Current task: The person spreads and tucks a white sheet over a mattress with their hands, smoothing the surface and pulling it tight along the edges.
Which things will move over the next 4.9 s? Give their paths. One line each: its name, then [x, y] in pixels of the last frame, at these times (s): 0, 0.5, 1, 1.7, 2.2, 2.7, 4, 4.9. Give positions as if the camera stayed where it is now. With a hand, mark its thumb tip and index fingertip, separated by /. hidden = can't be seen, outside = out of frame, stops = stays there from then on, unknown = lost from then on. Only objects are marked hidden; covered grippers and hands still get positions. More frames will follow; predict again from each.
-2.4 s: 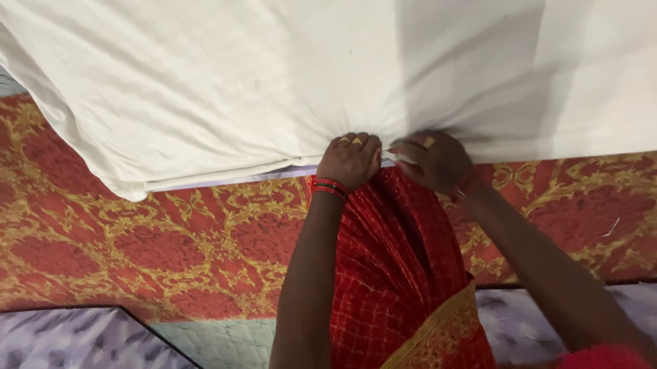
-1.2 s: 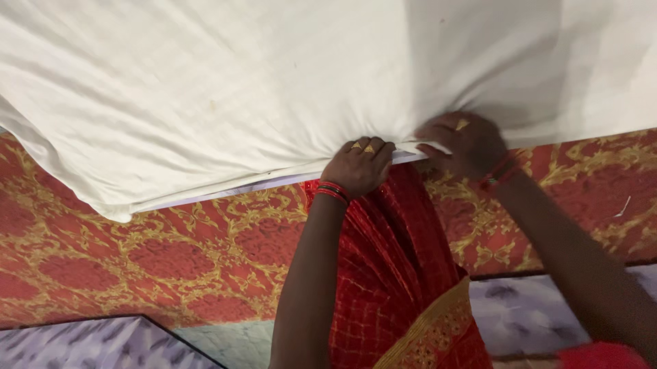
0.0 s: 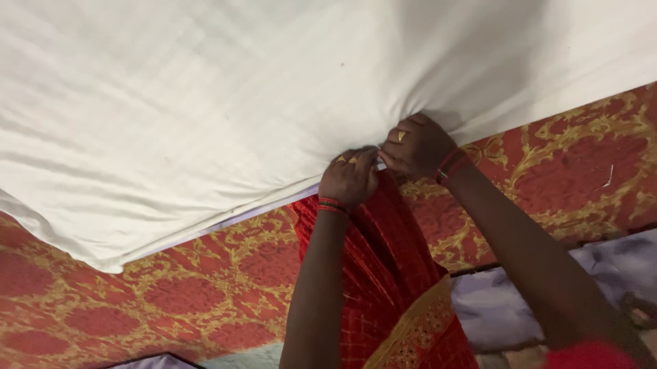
white bed sheet: [287, 87] [301, 82] [335, 12] outside outside outside [368, 49] [341, 89]
left hand: [372, 166]/[374, 149] [372, 169]/[374, 153] [432, 125]/[434, 107] [435, 130]/[428, 120] [426, 133]/[421, 124] [424, 136]/[415, 130] [432, 135]/[424, 124] [443, 131]/[433, 123]
right hand: [384, 155]/[392, 149] [442, 132]/[456, 128] [448, 121]/[461, 121] [442, 127]/[453, 126] [488, 131]/[492, 122] [470, 124]/[491, 119] [484, 109]/[499, 110] [489, 100]/[509, 106]

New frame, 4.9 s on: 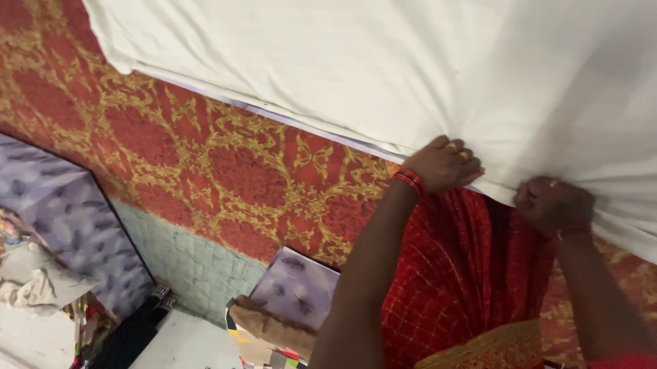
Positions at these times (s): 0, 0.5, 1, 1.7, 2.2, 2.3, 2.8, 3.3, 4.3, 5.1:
white bed sheet: [431, 77] [423, 66] [492, 91] [553, 113] [547, 111] [550, 118] [536, 129] [533, 131] [549, 141] [553, 148]
left hand: [475, 176]/[473, 164] [509, 197]/[501, 184] [519, 178]/[506, 177] [511, 174]/[496, 171] [509, 174]/[493, 175] [511, 173]/[494, 174] [577, 222]/[571, 204] [583, 203]/[568, 192] [580, 202]/[564, 194] [620, 220]/[619, 203]
right hand: [525, 181]/[534, 198] [531, 180]/[541, 199] [534, 202]/[533, 192] [585, 215]/[593, 211] [583, 216]/[590, 209] [581, 215]/[588, 206] [580, 215]/[589, 207] [585, 239]/[593, 217] [629, 224]/[644, 231] [636, 223]/[646, 233]

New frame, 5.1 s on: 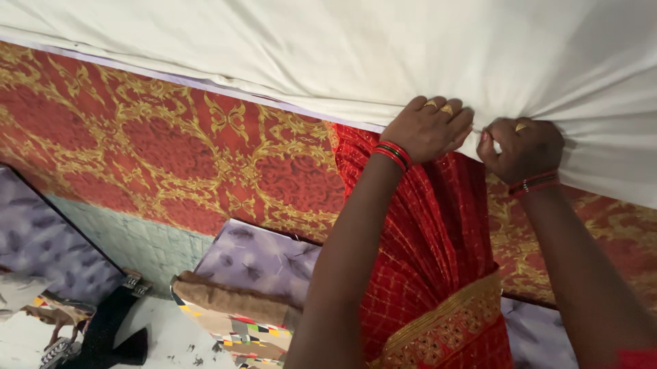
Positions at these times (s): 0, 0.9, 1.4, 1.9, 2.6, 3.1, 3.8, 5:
white bed sheet: [400, 62] [418, 61] [450, 59] [530, 96] [576, 99] [595, 110] [617, 120] [649, 124]
left hand: [466, 130]/[465, 112] [453, 130]/[454, 111] [454, 126]/[455, 111] [468, 124]/[461, 114] [534, 126]/[514, 131] [517, 127]/[509, 129] [508, 126]/[501, 124] [627, 158]/[599, 152]
right hand: [486, 132]/[496, 140] [523, 167]/[534, 160] [524, 164]/[531, 155] [532, 156]/[545, 146] [527, 151]/[541, 140] [551, 178]/[564, 159] [647, 173]/[651, 170] outside

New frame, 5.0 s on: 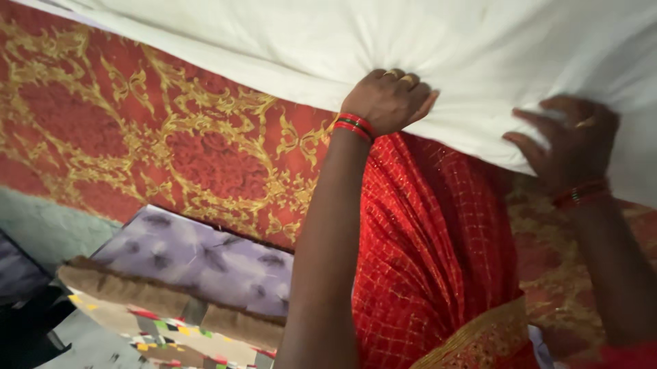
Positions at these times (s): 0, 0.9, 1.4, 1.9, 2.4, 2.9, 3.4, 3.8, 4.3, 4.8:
white bed sheet: [452, 62] [465, 53] [471, 43] [486, 57] [486, 63] outside outside outside outside outside
left hand: [432, 96]/[415, 93] [432, 90]/[411, 97] [492, 119]/[486, 110] [481, 124]/[474, 119] [480, 128]/[475, 122] [572, 149]/[566, 132] [571, 138]/[545, 141] [565, 139]/[539, 143] [555, 141]/[539, 141] [551, 141]/[538, 141]
right hand: [512, 130]/[527, 116] [510, 130]/[513, 130] [505, 129]/[512, 125] [582, 146]/[596, 139] [575, 156]/[577, 156] [571, 149]/[568, 144] [563, 159]/[567, 145] [652, 169]/outside outside outside/[656, 161]

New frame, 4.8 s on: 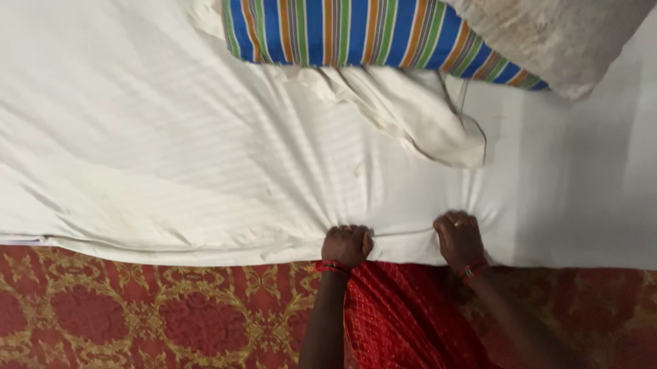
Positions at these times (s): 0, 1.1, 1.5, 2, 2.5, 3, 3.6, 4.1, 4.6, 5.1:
white bed sheet: [308, 144] [403, 169] [435, 168] [474, 183] [490, 175] [526, 156] [564, 157] [597, 144] [612, 156] [628, 144]
left hand: [367, 234]/[364, 236] [418, 228]/[415, 226] [412, 231]/[409, 230] [415, 232]/[414, 236] [438, 233]/[430, 240] [550, 236]/[541, 234] [539, 239]/[530, 241] [540, 236]/[531, 238] outside outside
right hand: [438, 228]/[438, 228] [425, 226]/[430, 223] [420, 230]/[425, 225] [562, 247]/[569, 239] [571, 245]/[570, 242] [568, 248]/[569, 244] outside outside stops

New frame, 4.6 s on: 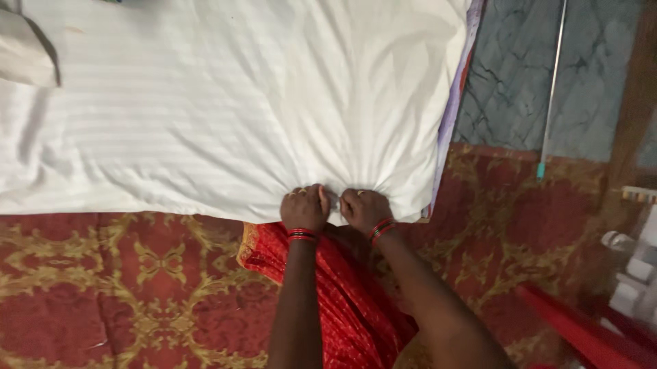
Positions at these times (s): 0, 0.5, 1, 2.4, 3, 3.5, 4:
white bed sheet: [241, 108] [255, 97] [295, 109] [332, 113] [303, 91] [288, 81] [308, 75]
left hand: [322, 187]/[318, 191] [321, 188]/[317, 193] [327, 179]/[327, 185] [341, 179]/[341, 190] [340, 181]/[338, 192] [337, 188]/[336, 198] [416, 108]/[410, 117]
right hand: [342, 198]/[347, 200] [340, 199]/[348, 202] [345, 197]/[344, 193] [428, 145]/[432, 131] [426, 150]/[430, 137] [423, 148]/[430, 141] [420, 149]/[418, 139]

